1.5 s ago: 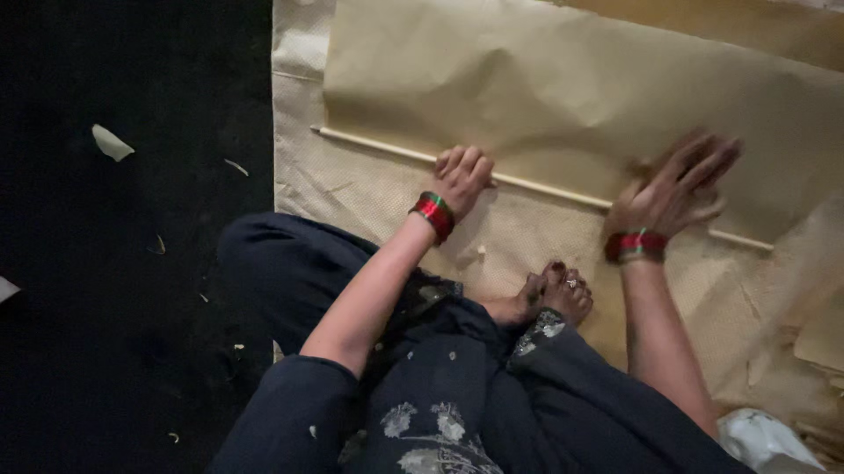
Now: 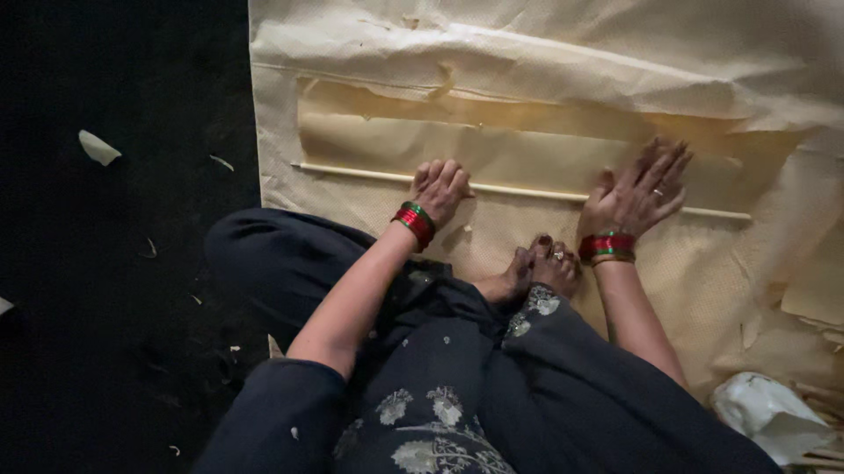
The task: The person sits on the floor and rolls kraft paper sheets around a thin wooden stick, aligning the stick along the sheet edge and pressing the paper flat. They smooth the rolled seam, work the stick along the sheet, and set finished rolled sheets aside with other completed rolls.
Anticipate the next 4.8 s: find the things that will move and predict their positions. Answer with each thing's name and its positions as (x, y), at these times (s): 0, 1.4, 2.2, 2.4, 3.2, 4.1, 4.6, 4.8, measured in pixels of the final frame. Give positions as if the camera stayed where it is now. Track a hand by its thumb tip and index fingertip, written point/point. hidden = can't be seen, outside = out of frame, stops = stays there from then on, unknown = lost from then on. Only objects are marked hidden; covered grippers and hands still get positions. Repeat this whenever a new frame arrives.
long thin rolling stick: (521, 192) (533, 213) (533, 155) (534, 134) (537, 52) (484, 169) (448, 191) (457, 156)
kraft paper sheet: (527, 158) (536, 188) (534, 153) (534, 134) (537, 52) (484, 169) (448, 191) (457, 156)
left hand: (471, 192)/(465, 177) (324, 98)/(276, 74) (487, 98)/(452, 55) (502, 54)/(463, 3) (529, 48)/(516, 21) (444, 167)/(429, 154) (406, 187)/(388, 172) (400, 151)/(387, 137)
right hand: (605, 172)/(659, 143) (565, 186)/(612, 144) (586, 105)/(650, 62) (566, 103)/(622, 60) outside (653, 120)/(727, 77) (597, 184)/(645, 156) (621, 119)/(689, 74)

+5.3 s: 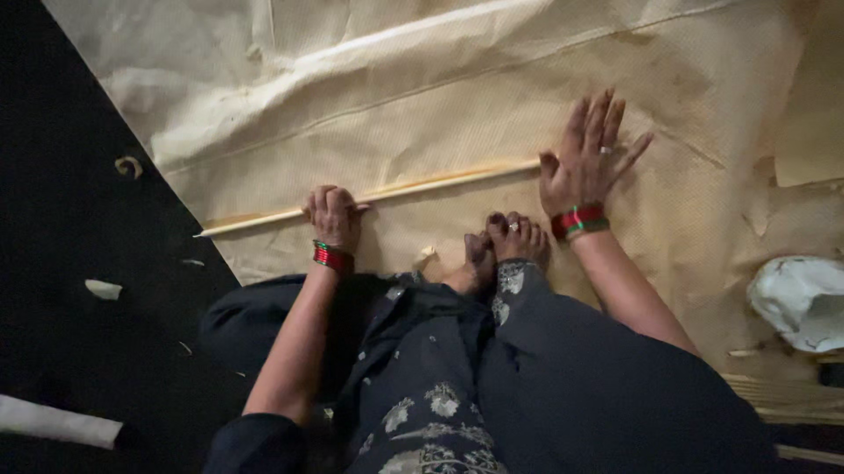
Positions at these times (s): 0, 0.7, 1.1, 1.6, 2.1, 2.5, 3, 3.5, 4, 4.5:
long thin rolling stick: (406, 190) (446, 154) (457, 172) (448, 117) (468, 153) (448, 118) (401, 119) (460, 173) (442, 120) (473, 164)
kraft paper sheet: (409, 187) (450, 151) (459, 168) (450, 116) (470, 152) (451, 117) (404, 118) (462, 171) (444, 117) (475, 163)
left hand: (371, 204)/(348, 199) (426, 162)/(410, 158) (438, 172)/(436, 165) (424, 118)/(408, 111) (438, 169)/(424, 159) (396, 128)/(400, 114) (373, 134)/(351, 130) (421, 183)/(414, 176) (418, 129)/(399, 118) (429, 173)/(395, 144)
right hand: (540, 148)/(585, 92) outside (460, 150)/(491, 110) (414, 22)/outside (455, 119)/(483, 70) (437, 45)/outside (465, 28)/outside (443, 160)/(474, 118) (409, 55)/outside (449, 119)/(487, 73)

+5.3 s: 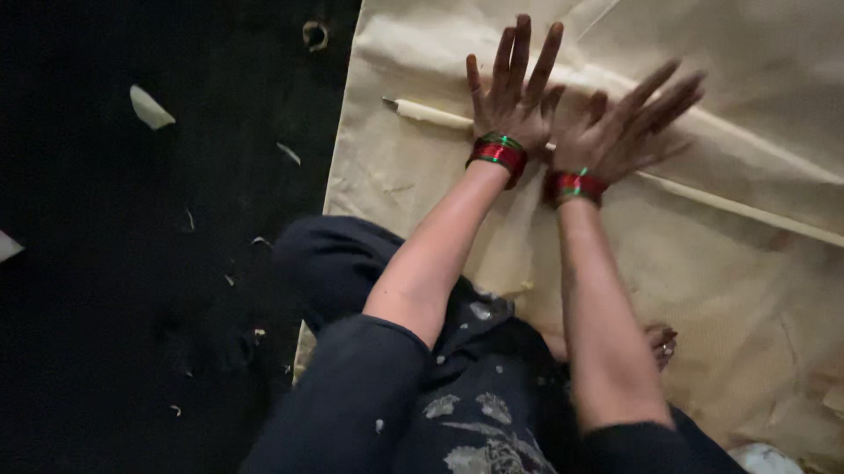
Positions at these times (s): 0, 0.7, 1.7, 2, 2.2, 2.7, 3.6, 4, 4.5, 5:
long thin rolling stick: (620, 174) (645, 92) (609, 219) (637, 184) (633, 157) (647, 86) (597, 227) (610, 174) (633, 148) (627, 143)
kraft paper sheet: (622, 174) (647, 92) (612, 218) (640, 184) (636, 157) (650, 86) (600, 226) (613, 173) (635, 148) (630, 143)
left hand: (563, 80)/(553, 33) outside (554, 135)/(544, 77) (561, 86)/(552, 29) (569, 53)/outside (627, 1)/outside (548, 184)/(546, 134) (561, 97)/(552, 34) (578, 37)/outside unknown
right hand: (598, 88)/(671, 74) (613, 3)/outside (554, 156)/(620, 131) (583, 92)/(659, 69) (578, 99)/(648, 68) (664, 13)/outside (575, 163)/(639, 147) (592, 89)/(669, 72) (613, 92)/(688, 68) (609, 84)/(681, 60)

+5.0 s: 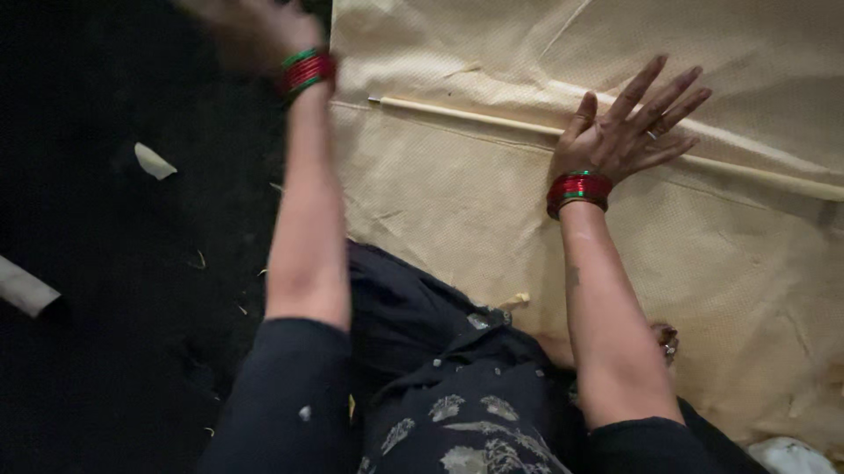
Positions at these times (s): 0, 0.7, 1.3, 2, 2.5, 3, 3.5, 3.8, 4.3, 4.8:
long thin rolling stick: (613, 145) (615, 111) (544, 201) (538, 183) (548, 187) (555, 219) (546, 220) (530, 218) (513, 209) (513, 213)
kraft paper sheet: (616, 145) (617, 111) (547, 202) (545, 183) (552, 182) (562, 214) (553, 215) (538, 212) (519, 203) (519, 207)
right hand: (588, 88)/(659, 57) (617, 21)/outside (671, 197)/(743, 195) (585, 218)/(588, 205) (603, 202)/(601, 202) (620, 235)/(613, 232) (627, 219)/(627, 212) outside (724, 420)/(780, 418) (782, 453)/(808, 443)

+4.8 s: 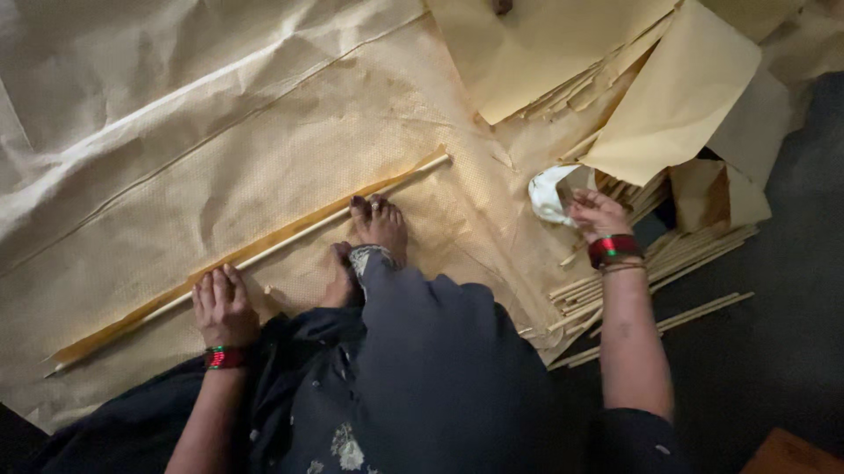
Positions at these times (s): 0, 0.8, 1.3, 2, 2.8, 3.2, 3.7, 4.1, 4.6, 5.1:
long thin rolling stick: (256, 261) (276, 219) (255, 226) (259, 221) (266, 215) (261, 217) (267, 216) (262, 222) stops
kraft paper sheet: (255, 253) (272, 212) (251, 219) (254, 214) (261, 209) (257, 211) (264, 211) (259, 217) stops
left hand: (236, 290)/(229, 264) (157, 270)/(141, 261) (145, 273)/(123, 250) (161, 273)/(152, 255) (160, 269)/(149, 252) (153, 260)/(147, 253) (180, 265)/(175, 250) (175, 264)/(178, 259) (171, 264)/(175, 262) (205, 269)/(196, 257)
right hand: (569, 205)/(573, 185) (211, 162)/(164, 178) (138, 241)/(105, 272) (136, 241)/(108, 275) (175, 216)/(152, 252) (205, 212)/(182, 242) (244, 199)/(221, 231) (243, 218)/(221, 237) (237, 220)/(212, 240) (267, 202)/(239, 218)

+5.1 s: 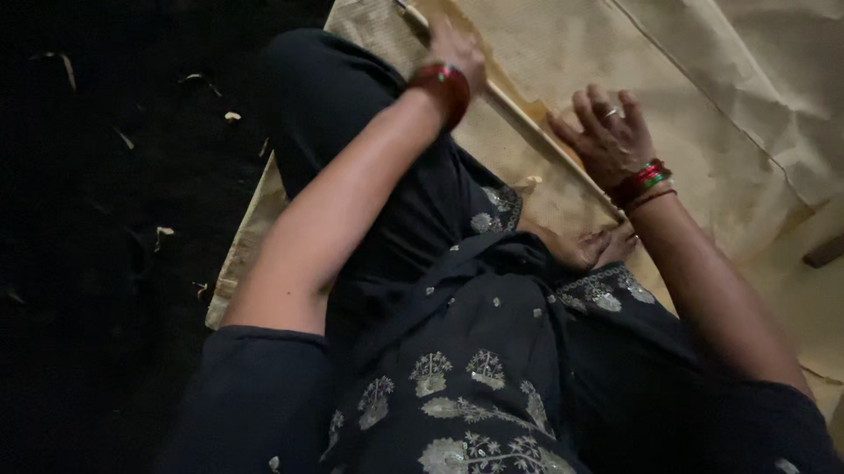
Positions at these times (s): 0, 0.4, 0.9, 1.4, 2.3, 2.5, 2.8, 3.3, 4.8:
long thin rolling stick: (527, 124) (528, 128) (468, 119) (439, 106) (517, 132) (516, 128) (513, 131) (510, 128) (500, 131)
kraft paper sheet: (534, 118) (535, 121) (477, 115) (449, 102) (524, 124) (522, 122) (520, 123) (517, 121) (508, 127)
left hand: (461, 84)/(466, 67) (515, 107)/(511, 86) (432, 98)/(440, 85) (394, 83)/(412, 66) (485, 111)/(492, 89) (491, 112)/(495, 90) (489, 116)/(495, 94) (486, 116)/(491, 95) (472, 121)/(496, 102)
right hand: (575, 134)/(547, 111) (586, 143)/(562, 122) (655, 387)/(671, 376) (585, 345)/(607, 341) (586, 157)/(563, 136) (562, 137)/(537, 123) (592, 168)/(567, 155) (560, 124)/(530, 114) (605, 201)/(584, 177)

